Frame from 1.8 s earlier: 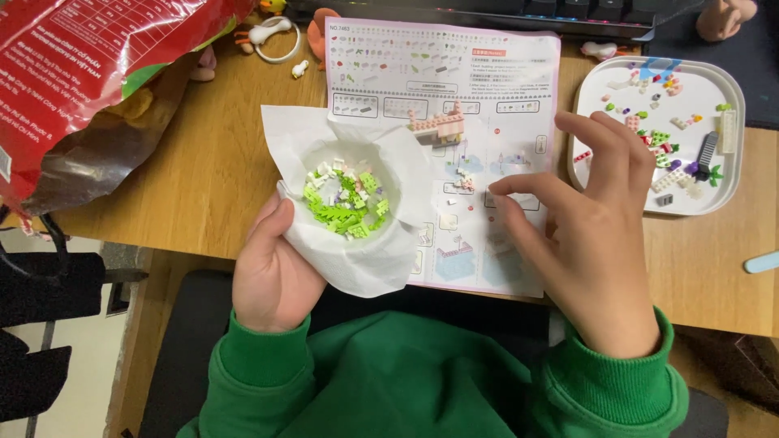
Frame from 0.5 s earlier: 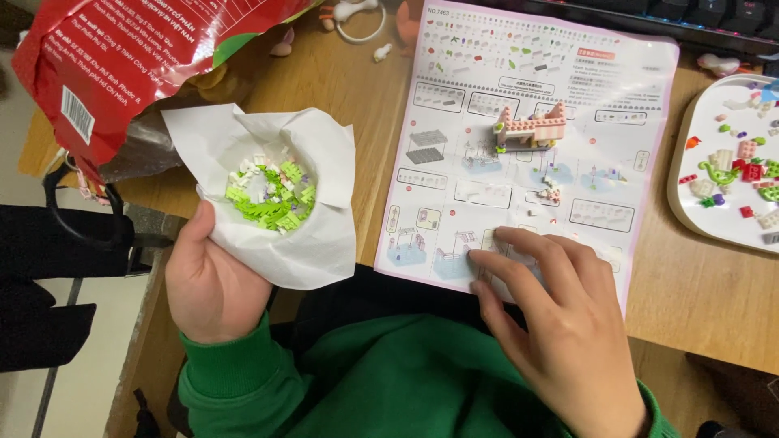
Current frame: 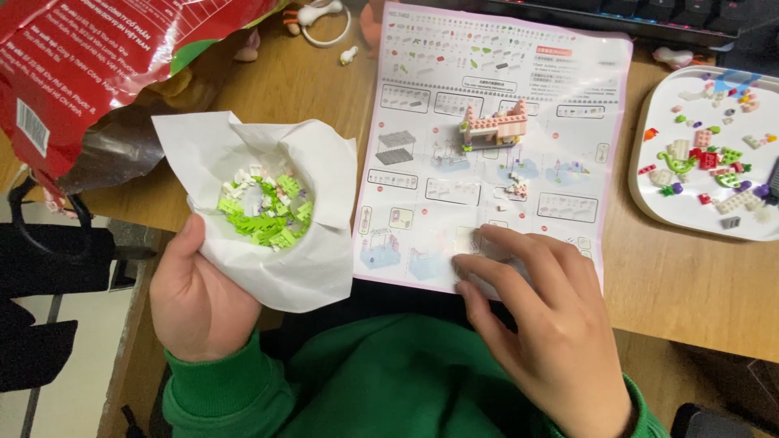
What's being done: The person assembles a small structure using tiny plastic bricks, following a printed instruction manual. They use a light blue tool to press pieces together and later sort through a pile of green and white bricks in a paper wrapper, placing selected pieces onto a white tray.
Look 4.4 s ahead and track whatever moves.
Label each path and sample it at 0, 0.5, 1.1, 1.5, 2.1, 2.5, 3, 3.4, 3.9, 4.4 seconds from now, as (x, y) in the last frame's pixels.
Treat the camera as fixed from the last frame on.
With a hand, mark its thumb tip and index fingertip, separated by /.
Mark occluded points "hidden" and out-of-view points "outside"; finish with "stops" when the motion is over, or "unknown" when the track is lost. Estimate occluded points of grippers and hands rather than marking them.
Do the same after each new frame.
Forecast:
white paper wrapper with green and white bricks: (264, 209) (353, 224) (447, 243) (443, 244) stops
left hand: (195, 215)/(223, 164) (290, 221)/(320, 170) (396, 235)/(416, 187) (399, 240)/(419, 188) stops
right hand: (467, 280)/(468, 263) (547, 268)/(549, 246) (568, 264)/(561, 244) (479, 254)/(463, 236) (432, 211)/(448, 221) (459, 241)/(454, 235) (476, 251)/(479, 244) (454, 277)/(442, 269) (446, 254)/(420, 217) (414, 222)/(438, 220)

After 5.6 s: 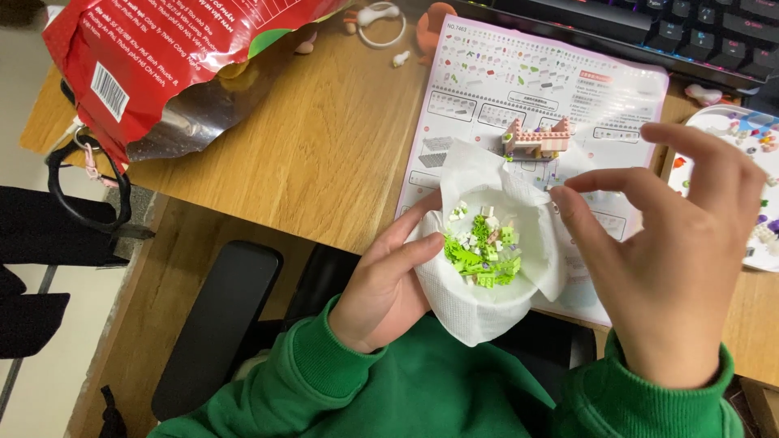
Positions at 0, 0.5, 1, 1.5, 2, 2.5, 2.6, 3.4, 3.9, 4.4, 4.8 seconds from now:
white paper wrapper with green and white bricks: (484, 246) (477, 245) (480, 247) (480, 240) (476, 231) (470, 228) (470, 227) (476, 226) (468, 228) (465, 227) (459, 222)
tiny white brick: hidden hidden (501, 220) (623, 199) (610, 233) (585, 216) hidden hidden hidden hidden hidden
left hand: (440, 238)/(456, 188) (442, 236)/(460, 186) (444, 239)/(459, 188) (429, 222)/(454, 184) (432, 218)/(453, 182) (428, 216)/(445, 180) (428, 215)/(445, 179) (430, 218)/(451, 187) (435, 220)/(451, 172) stops
right hand: (558, 187)/(581, 184) (456, 220)/(479, 216) (511, 218)/(529, 220) (629, 207)/(636, 209) (683, 229)/(672, 227) (590, 241)/(598, 217) (585, 239)/(590, 212) (649, 211)/(617, 183) (480, 209)/(464, 198) (456, 198)/(473, 200) (465, 191)/(487, 205)

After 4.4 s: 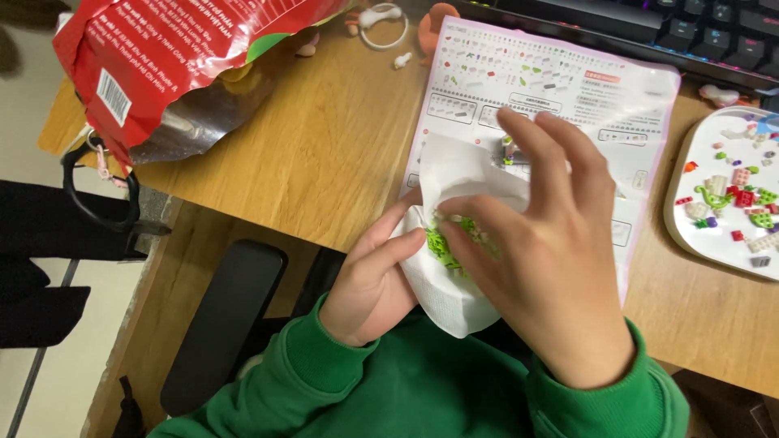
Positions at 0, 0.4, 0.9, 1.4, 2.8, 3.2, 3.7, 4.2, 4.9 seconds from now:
white paper wrapper with green and white bricks: (454, 238) (449, 233) (465, 233) (466, 235) (456, 235) (453, 233) (450, 229) (468, 234) (476, 247)
tiny pale pink brick: hidden hidden hidden hidden hidden hidden (503, 214) (625, 213) hidden
left hand: (424, 229)/(445, 177) (422, 226)/(443, 180) (420, 225)/(442, 188) (421, 227)/(442, 190) (424, 227)/(446, 190) (425, 224)/(444, 189) (422, 222)/(443, 185) (421, 223)/(438, 185) (435, 237)/(455, 192)
right hand: (442, 210)/(459, 212) (452, 203)/(473, 218) (585, 227)/(604, 226) (579, 232)/(586, 227) (494, 219)/(505, 240) (497, 212)/(512, 234) (509, 217)/(536, 221) (624, 221)/(632, 231) (507, 282)/(493, 278)

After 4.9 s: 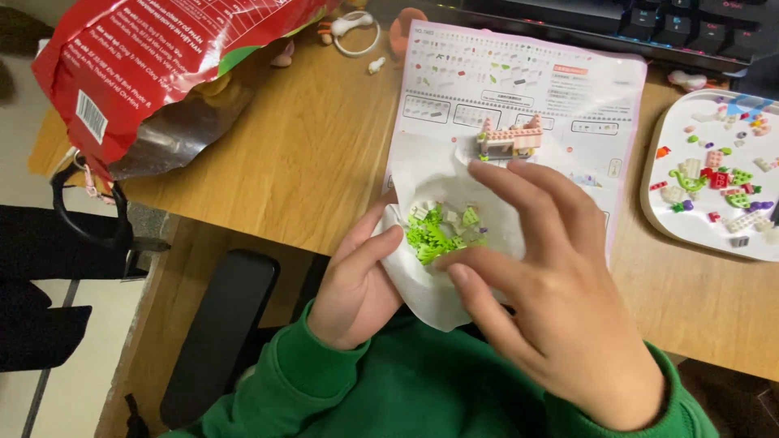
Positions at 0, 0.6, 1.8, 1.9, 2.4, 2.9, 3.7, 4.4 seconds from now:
white paper wrapper with green and white bricks: (444, 234) (440, 238) (442, 235) (441, 233) (439, 232) (438, 233) (442, 229) (446, 214)
left hand: (403, 226)/(424, 182) (399, 232)/(419, 178) (391, 231)/(411, 190) (390, 230)/(409, 189) (392, 229)/(410, 187) (387, 229)/(407, 187) (392, 223)/(412, 183) (401, 211)/(419, 165)
right hand: (465, 262)/(457, 261) (434, 274)/(451, 269) (626, 225)/(618, 212) (634, 238)/(630, 223) (540, 272)/(556, 233) (539, 252)/(527, 206) (755, 224)/(752, 201) outside

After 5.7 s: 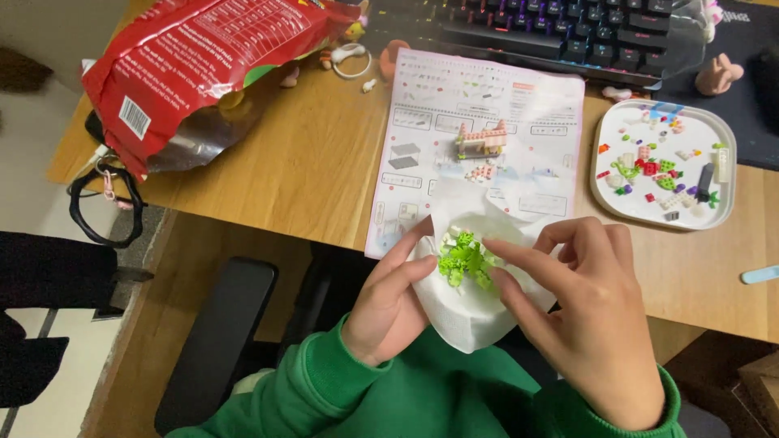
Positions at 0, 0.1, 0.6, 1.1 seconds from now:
right hand: (497, 274)/(489, 240) (485, 288)/(473, 266) (474, 257)/(474, 243) (461, 255)/(466, 243)

